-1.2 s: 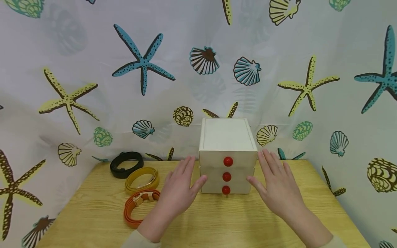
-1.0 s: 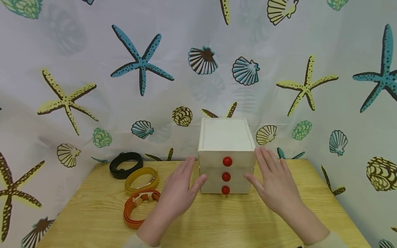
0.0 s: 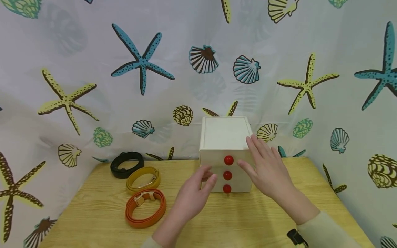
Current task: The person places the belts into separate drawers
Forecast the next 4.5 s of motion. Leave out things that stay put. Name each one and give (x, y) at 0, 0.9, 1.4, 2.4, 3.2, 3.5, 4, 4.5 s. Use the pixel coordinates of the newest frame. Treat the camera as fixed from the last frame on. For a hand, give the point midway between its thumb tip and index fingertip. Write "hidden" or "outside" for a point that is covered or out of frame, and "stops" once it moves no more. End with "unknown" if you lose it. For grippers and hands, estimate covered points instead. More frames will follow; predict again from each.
left hand: (203, 165) (209, 166) (212, 168) (215, 167) (216, 167) (218, 167) (220, 165) (219, 162)
right hand: (229, 147) (224, 135) (224, 130) (226, 127) (232, 131) (231, 133) (227, 130) (225, 131)

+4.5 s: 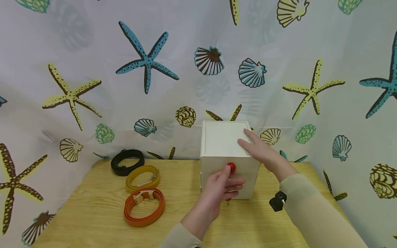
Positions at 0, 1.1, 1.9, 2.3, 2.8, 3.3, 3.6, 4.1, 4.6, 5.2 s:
white drawer with red knob: (230, 164) (230, 164) (231, 169) (231, 171) (232, 173) (231, 172) (230, 171) (230, 175) (231, 181) (231, 187)
left hand: (220, 164) (220, 163) (221, 168) (222, 171) (222, 173) (221, 172) (220, 172) (219, 176) (221, 183) (220, 189)

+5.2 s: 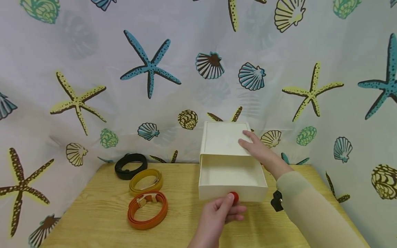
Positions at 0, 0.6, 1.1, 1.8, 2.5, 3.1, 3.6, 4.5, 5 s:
left hand: (222, 190) (222, 195) (222, 195) (216, 195) (204, 197) (190, 198) (180, 196) (169, 195) (162, 199)

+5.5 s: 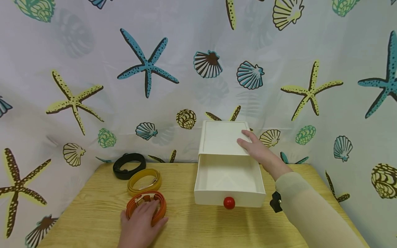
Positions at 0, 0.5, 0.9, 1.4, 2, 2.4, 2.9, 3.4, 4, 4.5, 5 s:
coiled orange belt: (146, 208) (146, 208) (146, 208) (146, 208) (146, 207) (147, 205) (149, 197) (152, 187) (158, 180) (168, 172) (181, 167)
left hand: (158, 201) (157, 202) (156, 203) (156, 203) (155, 201) (154, 199) (156, 192) (158, 185) (164, 179) (173, 172) (184, 169)

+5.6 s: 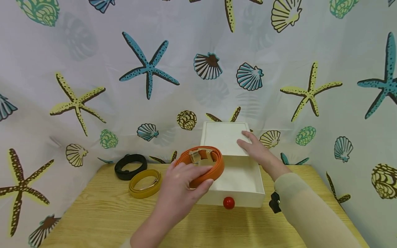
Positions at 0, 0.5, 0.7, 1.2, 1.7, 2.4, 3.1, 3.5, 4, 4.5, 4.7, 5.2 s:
coiled orange belt: (200, 165) (212, 170) (216, 171) (224, 174) (228, 173) stops
left hand: (202, 170) (212, 173) (216, 175) (223, 177) (226, 175) (228, 170) (227, 172) (227, 174) (227, 176) (226, 176) (226, 174) (227, 171)

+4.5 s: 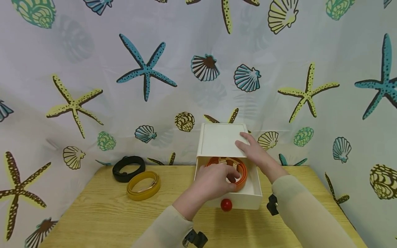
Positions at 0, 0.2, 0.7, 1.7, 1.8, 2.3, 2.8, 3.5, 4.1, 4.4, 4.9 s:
left hand: (224, 177) (224, 176) (225, 172) (221, 173) (221, 174) (217, 179) (217, 193) (216, 209) (217, 207) (217, 205) (217, 201)

